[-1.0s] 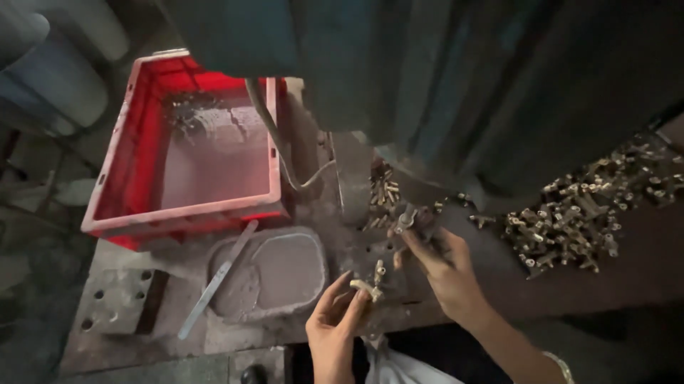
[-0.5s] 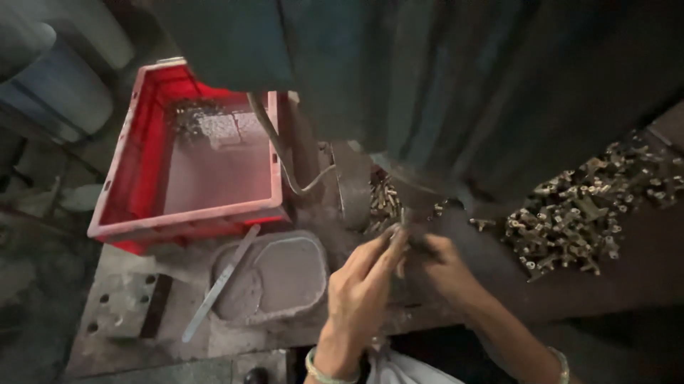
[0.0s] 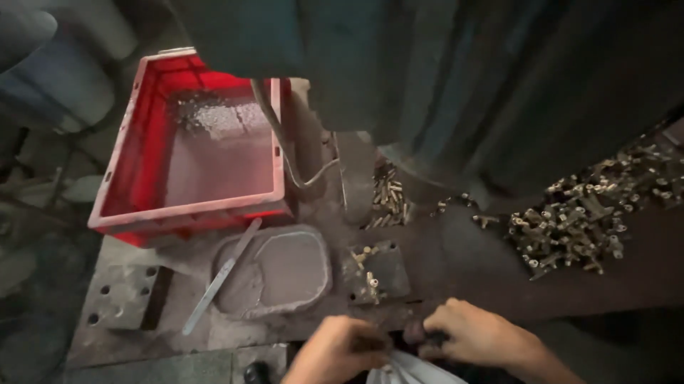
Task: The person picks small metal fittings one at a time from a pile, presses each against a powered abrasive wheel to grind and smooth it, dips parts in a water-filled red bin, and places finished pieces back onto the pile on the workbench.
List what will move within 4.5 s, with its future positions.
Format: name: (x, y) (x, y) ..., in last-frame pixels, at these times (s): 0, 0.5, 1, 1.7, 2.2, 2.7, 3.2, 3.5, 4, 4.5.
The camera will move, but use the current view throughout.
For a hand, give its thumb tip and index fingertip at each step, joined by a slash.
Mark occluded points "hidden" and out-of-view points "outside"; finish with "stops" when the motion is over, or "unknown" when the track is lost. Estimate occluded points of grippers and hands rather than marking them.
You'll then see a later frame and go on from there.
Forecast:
dark metal-tipped hand tool: (421, 332) (407, 274) (416, 223) (437, 219) (417, 219) stops
small brass fitting: (392, 249) (385, 262) (420, 295) (463, 335) (411, 268) (369, 276) (330, 285) (308, 289) (363, 304) (348, 287)
left hand: (375, 334)/(377, 318) (390, 281)/(381, 255) (397, 268)/(397, 248) (455, 325)/(455, 313) (398, 306)/(411, 275) (441, 283)/(442, 281) (295, 293)/(300, 287) (300, 297)/(304, 287) (368, 313)/(364, 304) (358, 291)/(353, 281)
right hand: (423, 333)/(414, 317) (396, 279)/(391, 267) (426, 239)/(414, 229) (420, 235)/(408, 235) (417, 234)/(405, 220) (414, 240)/(401, 232) (413, 234)/(400, 229) (409, 236)/(398, 232) stops

